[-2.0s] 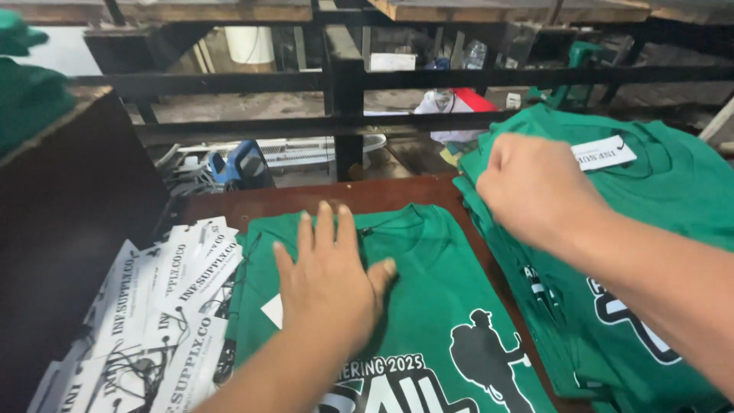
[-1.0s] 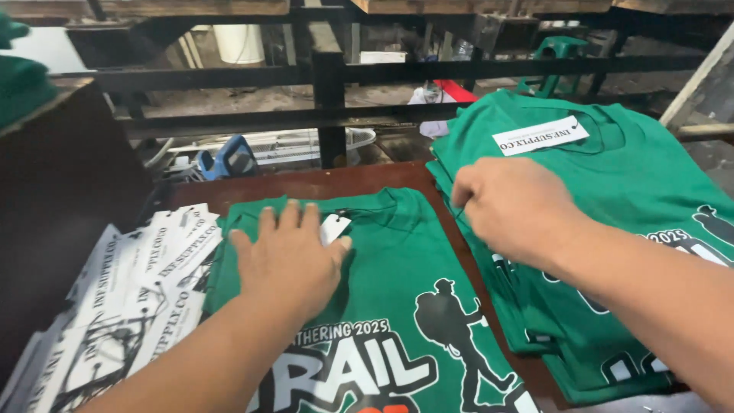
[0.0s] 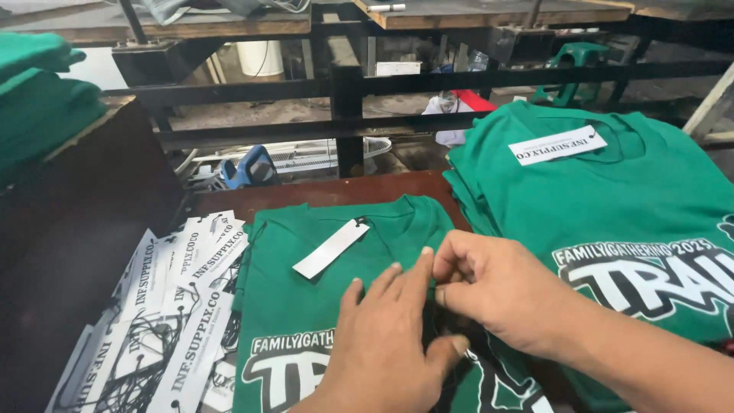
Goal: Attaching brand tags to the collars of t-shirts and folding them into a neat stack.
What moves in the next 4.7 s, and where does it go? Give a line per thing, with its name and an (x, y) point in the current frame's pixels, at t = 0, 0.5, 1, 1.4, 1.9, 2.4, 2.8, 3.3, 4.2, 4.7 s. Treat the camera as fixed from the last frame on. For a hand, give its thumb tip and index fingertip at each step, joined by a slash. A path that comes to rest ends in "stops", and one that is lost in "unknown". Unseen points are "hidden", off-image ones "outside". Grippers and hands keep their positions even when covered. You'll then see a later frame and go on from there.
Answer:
folded green t-shirt with white tag: (367, 327) (371, 334) (371, 328) (366, 327) (372, 331) (349, 329) (377, 336) (374, 343) (367, 343) (354, 335)
left hand: (460, 344)/(426, 257) (474, 347)/(442, 305) (439, 306)/(424, 271) (440, 318)/(427, 295) (436, 315)/(424, 308) (472, 380)/(396, 214) (485, 375)/(459, 311) (528, 402)/(467, 287) (481, 396)/(453, 375) (374, 316)/(400, 318)
right hand: (443, 296)/(446, 287) (459, 274)/(455, 245) (441, 257)/(470, 268) (464, 296)/(487, 293) (478, 375)/(519, 351) (424, 234)/(421, 247) (479, 335)/(467, 346) (484, 342)/(505, 331) (467, 275)/(467, 282) (446, 221)/(449, 238)

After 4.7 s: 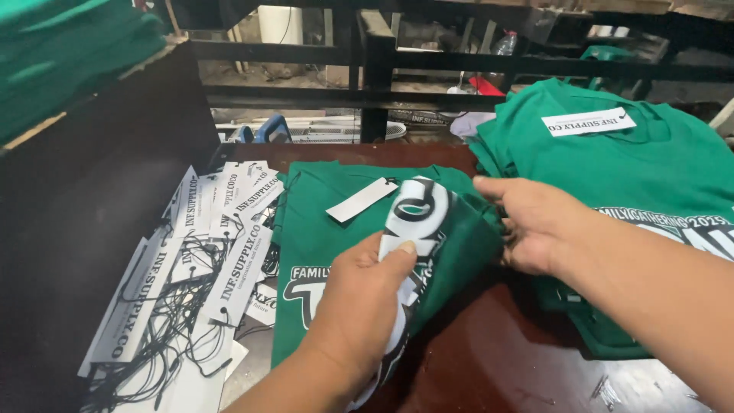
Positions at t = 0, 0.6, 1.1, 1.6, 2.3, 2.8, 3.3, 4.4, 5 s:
folded green t-shirt with white tag: (384, 270) (390, 268) (392, 269) (429, 235) (709, 168) (719, 186) (703, 212) (611, 160) (611, 160)
left hand: (410, 246)/(431, 254) (445, 293)/(438, 304) (456, 367)/(459, 277) (469, 281)/(486, 213) outside outside (709, 140)/(637, 90) (355, 99)/(307, 60) outside
right hand: (473, 183)/(474, 199) (434, 227)/(448, 189) (429, 223)/(431, 195) (451, 166)/(438, 130) outside/(721, 107) (728, 148)/(697, 118) outside/(725, 116) (461, 70)/(440, 37) outside

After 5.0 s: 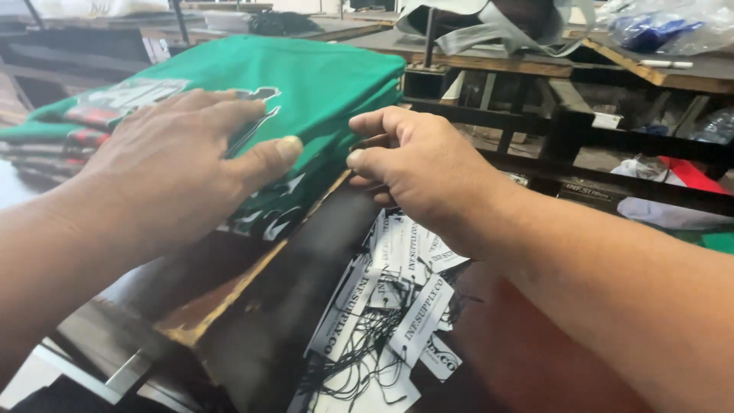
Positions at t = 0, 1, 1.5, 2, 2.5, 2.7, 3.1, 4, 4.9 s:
stack of folded green t-shirts: (235, 115) (236, 117) (238, 124) (246, 128) (290, 138) (289, 158) (298, 182) (578, 354) (571, 350)
left hand: (298, 145)/(262, 103) (113, 175)/(191, 103) (131, 184)/(192, 133) (122, 190)/(196, 99) (170, 211)/(272, 139) (138, 238)/(252, 150) (136, 282)/(271, 174) outside (563, 344)/(502, 281)
right hand: (351, 158)/(343, 130) (299, 95)/(303, 113) (354, 57)/(347, 124) (330, 82)/(349, 132) (401, 105)/(387, 124) (454, 63)/(424, 100) (452, 68)/(425, 101) (681, 278)/(658, 297) (591, 285)/(601, 234)

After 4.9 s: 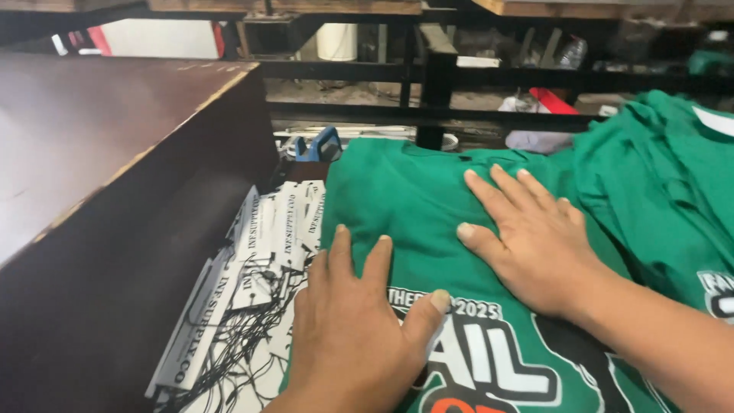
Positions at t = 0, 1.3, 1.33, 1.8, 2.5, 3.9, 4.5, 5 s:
white brand tag with black string: hidden hidden hidden hidden (252, 209) (270, 169) (268, 132) (320, 154)
left hand: (440, 294)/(383, 242) (297, 219)/(270, 216) (296, 219)/(273, 219) (267, 262)/(247, 254) (243, 259)/(247, 253) (251, 192)/(259, 232) (258, 160)/(264, 176) (318, 186)/(325, 199)
right hand: (463, 228)/(470, 175) (460, 225)/(471, 183) (460, 225)/(471, 183) (460, 226)/(471, 184) (461, 224)/(473, 182) (460, 224)/(471, 182) (252, 224)/(249, 195) (333, 193)/(333, 187)

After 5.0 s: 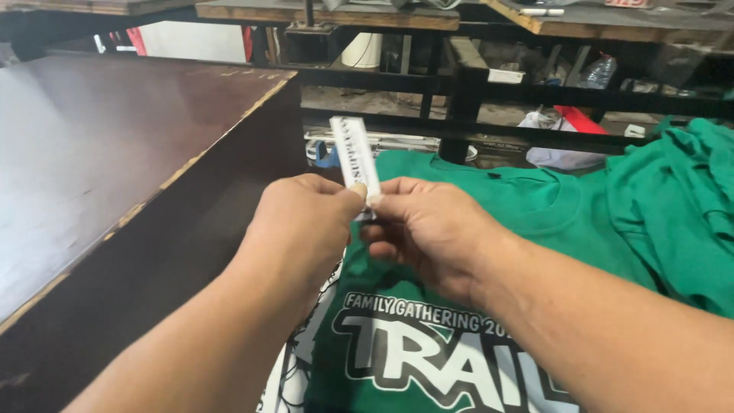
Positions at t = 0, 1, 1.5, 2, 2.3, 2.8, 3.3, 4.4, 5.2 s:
white brand tag with black string: (357, 168) (392, 183) (403, 218) (413, 188) (408, 195) (401, 215) (399, 220) (402, 221) (393, 214)
left hand: (355, 200)/(360, 212) (387, 203)/(395, 212) (539, 192)/(531, 187) (524, 191)/(504, 193) (506, 200)/(501, 202) (500, 204)/(499, 210) (500, 198)/(495, 207) (495, 200)/(495, 212) (477, 170)/(478, 180)
right hand: (365, 205)/(366, 200) (544, 199)/(529, 193) (528, 193)/(529, 174) (524, 185)/(519, 165) (514, 193)/(511, 178) (511, 199)/(505, 186) (512, 201)/(495, 187) (513, 201)/(515, 214) (507, 184)/(499, 178)

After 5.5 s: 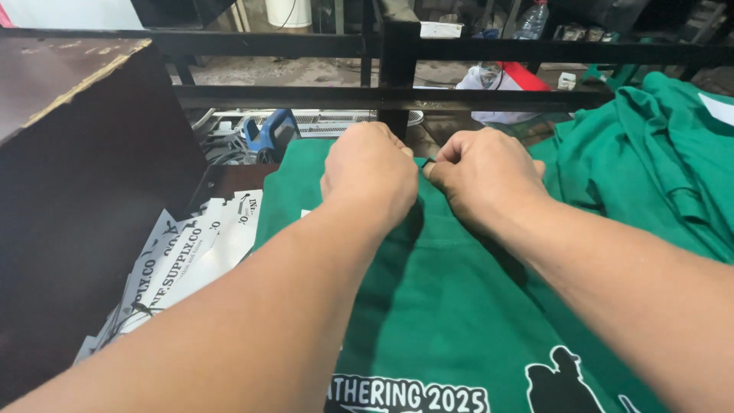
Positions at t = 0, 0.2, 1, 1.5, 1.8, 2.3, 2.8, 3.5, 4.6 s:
white brand tag with black string: (306, 216) (307, 218) (343, 332) (334, 310) stops
left hand: (393, 161)/(400, 176) (396, 151)/(404, 163) (392, 162)/(392, 168) (376, 172)/(379, 171) (387, 161)/(393, 168) (382, 154)/(394, 166) (382, 153)/(394, 168) (386, 152)/(401, 164) (396, 148)/(406, 164)

